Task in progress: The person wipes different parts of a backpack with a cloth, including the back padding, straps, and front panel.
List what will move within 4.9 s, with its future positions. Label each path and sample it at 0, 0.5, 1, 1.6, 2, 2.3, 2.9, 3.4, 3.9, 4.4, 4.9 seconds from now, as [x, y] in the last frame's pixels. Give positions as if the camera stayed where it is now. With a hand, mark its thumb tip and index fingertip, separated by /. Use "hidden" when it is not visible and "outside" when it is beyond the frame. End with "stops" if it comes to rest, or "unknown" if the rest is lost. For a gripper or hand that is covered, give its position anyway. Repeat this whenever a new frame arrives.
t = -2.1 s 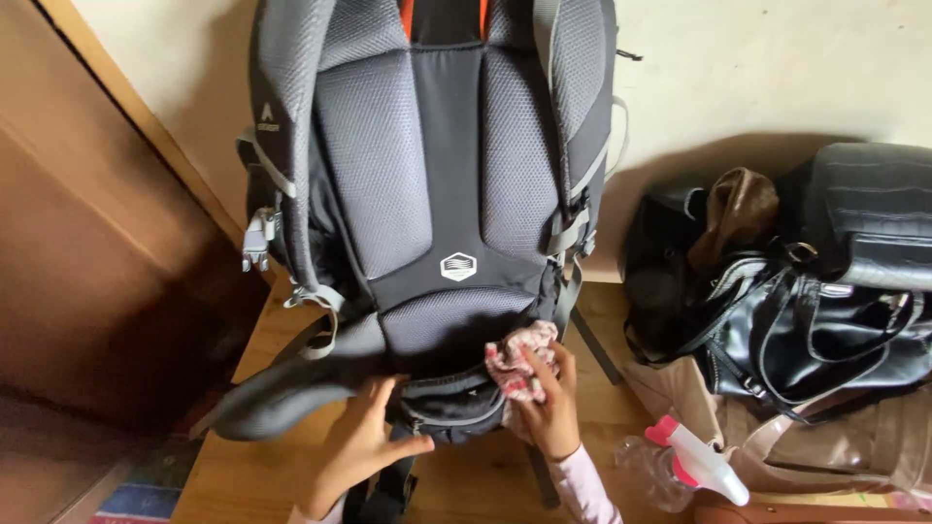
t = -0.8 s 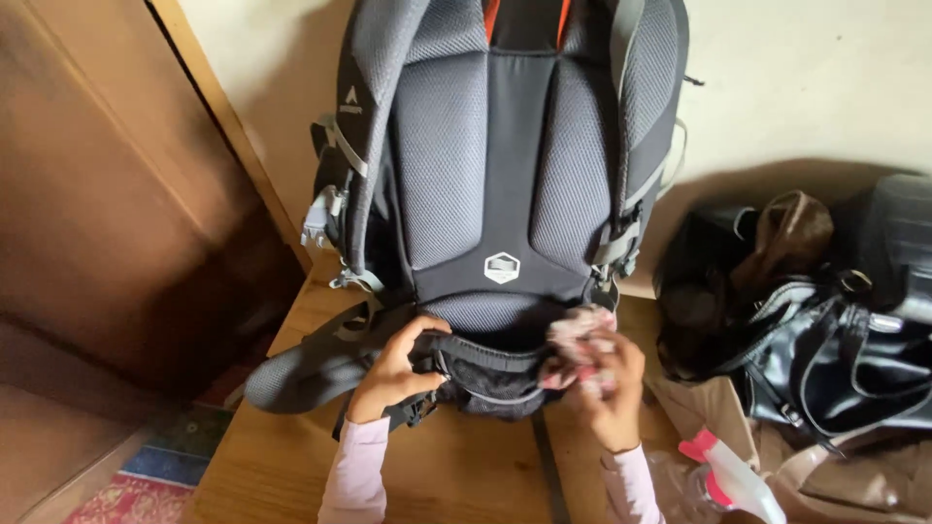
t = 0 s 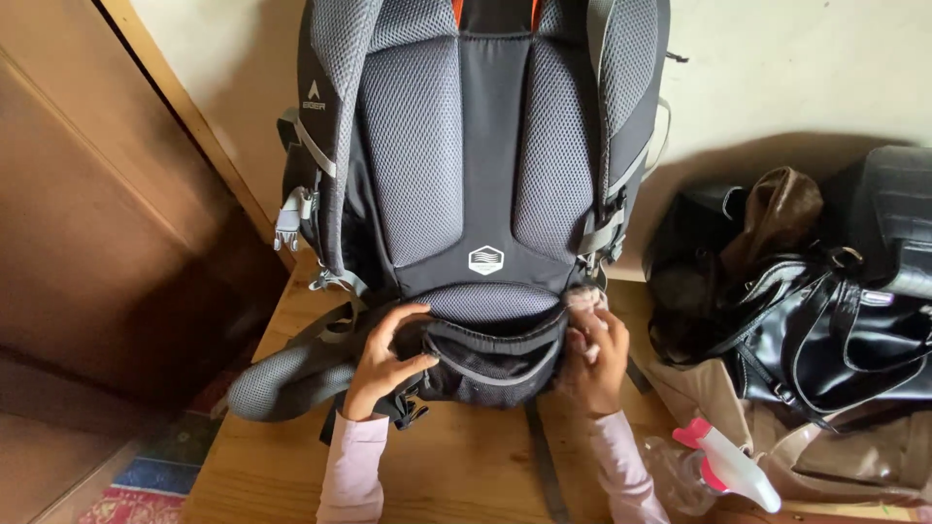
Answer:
red and white checkered cloth: [585, 313] [466, 361] [589, 370] [541, 409] [520, 408] [458, 401] [549, 371] [582, 329] [474, 355] [518, 360] [500, 361]
left hand: [436, 358]/[429, 310] [434, 349]/[433, 315] [434, 330]/[432, 311] [439, 320]/[435, 319] [437, 321]/[430, 322] [433, 323]/[427, 323] [429, 328]/[426, 323] [423, 344]/[421, 321] [429, 352]/[421, 328] [424, 416]/[421, 381] [489, 354]/[492, 336]
right hand: [574, 338]/[578, 318] [424, 400]/[439, 380] [577, 400]/[584, 371] [499, 438]/[498, 424] [477, 430]/[485, 409] [413, 414]/[413, 397] [532, 397]/[543, 371] [580, 352]/[573, 337] [444, 383]/[466, 314] [507, 365]/[520, 345] [507, 386]/[492, 312]

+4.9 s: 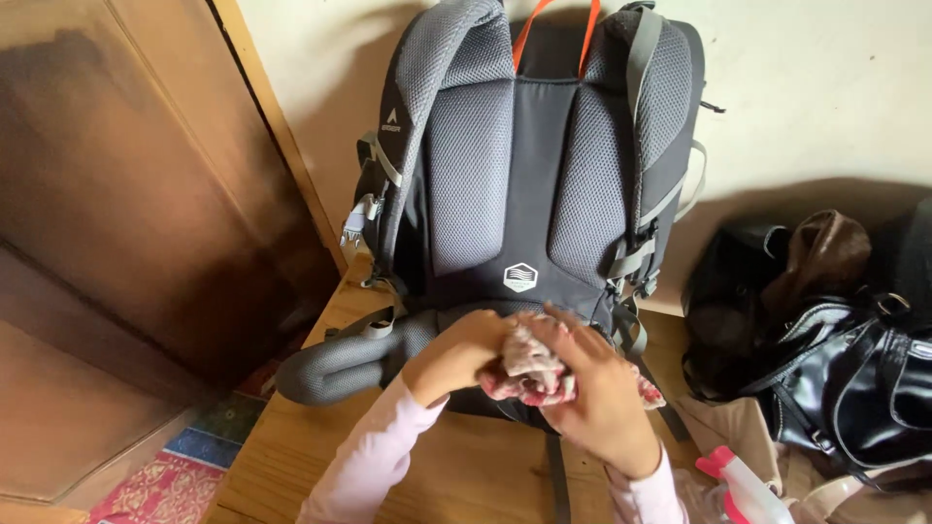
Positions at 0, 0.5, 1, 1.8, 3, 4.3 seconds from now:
red and white checkered cloth: [533, 364] [484, 348] [512, 324] [520, 333] [550, 306] [542, 259]
left hand: [523, 360]/[527, 344] [451, 342]/[445, 331] [474, 405]/[485, 385] [463, 248]/[445, 208] [537, 285]/[525, 242] [518, 244]/[532, 238]
right hand: [537, 388]/[529, 317] [490, 362]/[477, 319] [522, 337]/[518, 303] [507, 342]/[518, 313] [532, 311]/[541, 288] [524, 284]/[543, 256]

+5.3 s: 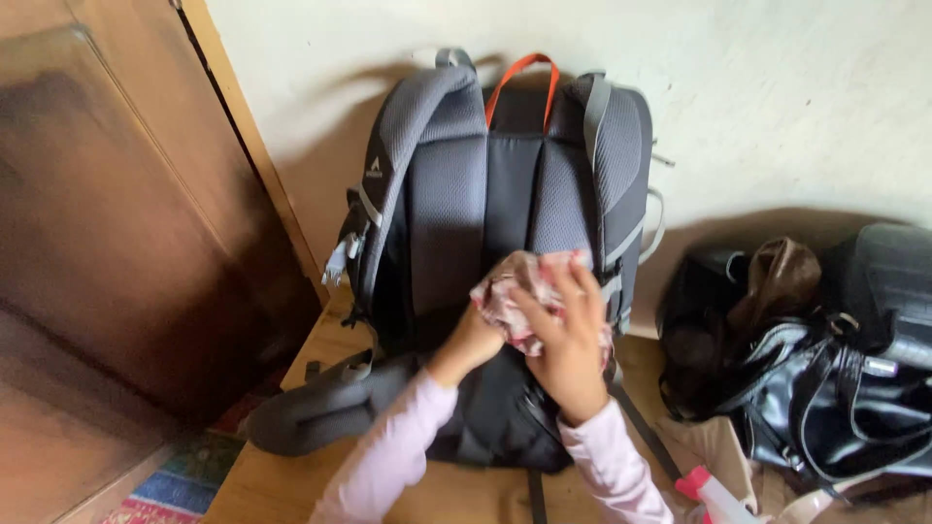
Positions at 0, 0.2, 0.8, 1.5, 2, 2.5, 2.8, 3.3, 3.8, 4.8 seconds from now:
red and white checkered cloth: [524, 295] [533, 309] [522, 323] [506, 304] [585, 304] [517, 332] [543, 382] [606, 371] [574, 370] [525, 368]
gray and black hiking backpack: [505, 262] [504, 266] [500, 273] [502, 275] [502, 278] [508, 273] [506, 273] [500, 281] stops
left hand: [526, 290]/[520, 282] [478, 287]/[477, 280] [470, 301]/[472, 295] [488, 327]/[495, 308] [490, 296]/[487, 282] [542, 273]/[538, 257] [531, 261]/[522, 253] [513, 278]/[525, 286] [471, 294]/[486, 274] [519, 313]/[518, 292]
right hand: [525, 320]/[522, 291] [531, 334]/[522, 311] [517, 344]/[510, 324] [494, 298]/[500, 276] [608, 270]/[575, 260] [532, 357]/[510, 333] [492, 429]/[473, 415] [607, 389]/[611, 360] [576, 386]/[575, 356] [533, 369]/[528, 365]

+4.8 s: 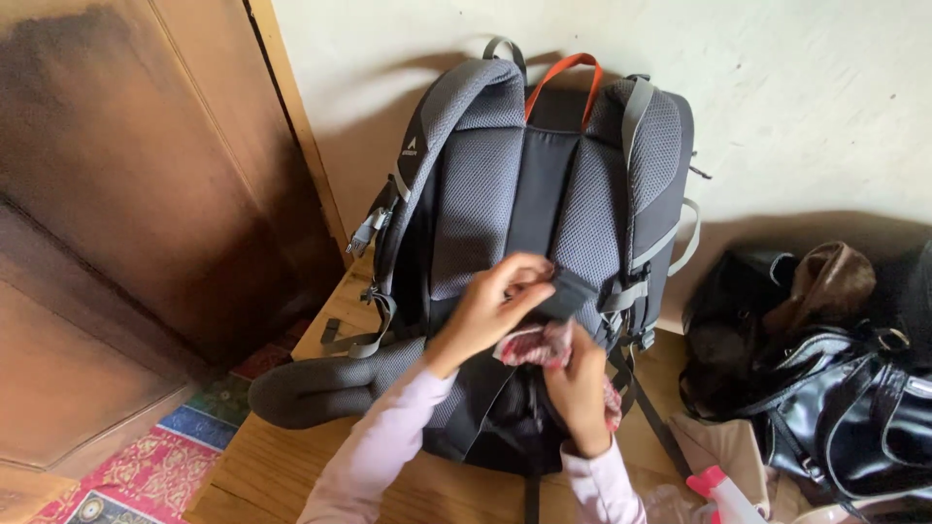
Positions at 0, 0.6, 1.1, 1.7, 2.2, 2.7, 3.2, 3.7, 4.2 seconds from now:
red and white checkered cloth: [545, 348] [606, 326] [633, 343] [719, 375] [602, 385] [660, 375] [591, 369] [639, 375] [700, 290]
gray and black hiking backpack: [532, 259] [532, 260] [526, 257] [522, 259] [520, 261] [523, 269] stops
left hand: [545, 291]/[546, 270] [294, 401]/[270, 392] [515, 467]/[530, 448] [560, 478]/[574, 468] [556, 416]/[560, 371] [570, 434]/[568, 446] [595, 312]/[598, 311] [606, 328]/[587, 277] [607, 361]/[580, 336]
right hand: [553, 350]/[548, 346] [616, 336]/[613, 321] [653, 357]/[652, 343] [706, 380]/[732, 344] [601, 403]/[619, 343] [672, 361]/[681, 324] [605, 418]/[626, 302] [622, 330]/[632, 297] [676, 252]/[681, 236]

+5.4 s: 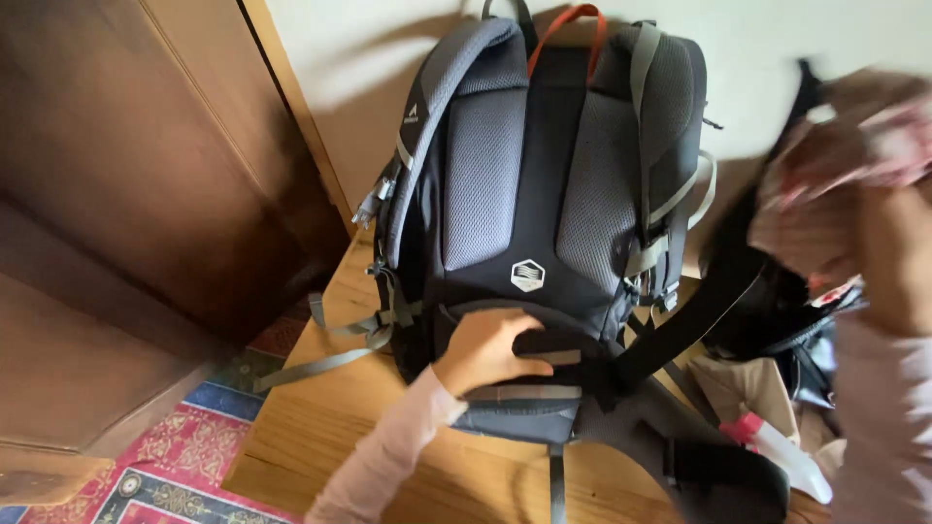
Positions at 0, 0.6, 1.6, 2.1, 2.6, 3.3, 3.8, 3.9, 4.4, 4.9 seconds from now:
red and white checkered cloth: [837, 175] [551, 392] [580, 238] [562, 108] [538, 222] [538, 201] [525, 149] [517, 180] [452, 203] [448, 234]
left hand: [552, 372]/[538, 327] [524, 354]/[531, 354] [550, 388]/[533, 343] [549, 390]/[531, 348] [533, 351]/[534, 344] [548, 374]/[535, 346] [517, 306]/[501, 287] [503, 295]/[456, 260] [513, 307]/[438, 266] [492, 310]/[433, 267]
right hand: [817, 150]/[821, 108] [497, 398]/[488, 369] [598, 230]/[602, 205] [537, 129]/[553, 70] [535, 245]/[542, 186] [523, 229]/[508, 176] [514, 184]/[528, 132] [506, 237]/[509, 175] [451, 225]/[443, 216] [447, 265]/[441, 248]

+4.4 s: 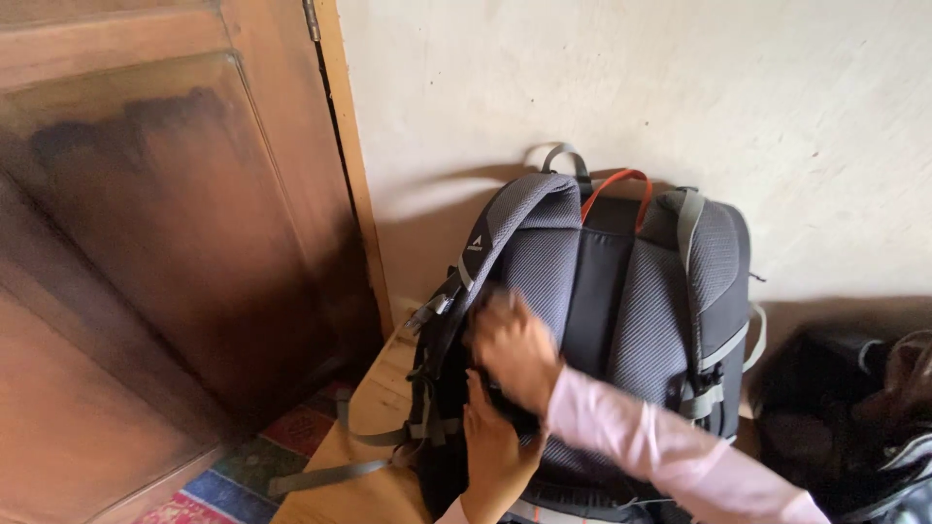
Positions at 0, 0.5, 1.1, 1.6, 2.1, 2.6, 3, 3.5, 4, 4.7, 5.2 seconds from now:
red and white checkered cloth: [492, 317] [486, 348] [602, 234] [537, 402] [646, 413] [711, 287] [687, 374] [584, 264] [570, 393] [579, 337] [589, 249]
gray and black hiking backpack: [585, 357] [584, 362] [579, 366] [574, 363] [567, 368] [568, 361] [566, 372] [565, 369] [574, 370] [576, 360] [564, 364]
left hand: [546, 432]/[472, 378] [524, 434]/[469, 381] [524, 417]/[482, 370] [509, 435]/[486, 371] [524, 423]/[494, 372] [530, 420]/[493, 367] [529, 421]/[493, 372] [522, 419]/[492, 370] [589, 494]/[595, 430] [597, 388]/[607, 328] [609, 281]/[605, 240]
right hand: [490, 339]/[483, 329] [482, 380]/[478, 361] [601, 224]/[602, 215] [543, 442]/[520, 415] [664, 466]/[654, 432] [687, 303]/[714, 262] [685, 420]/[674, 378] [559, 307]/[578, 265] [568, 473]/[577, 429] [557, 469]/[603, 423] [540, 461]/[604, 414]

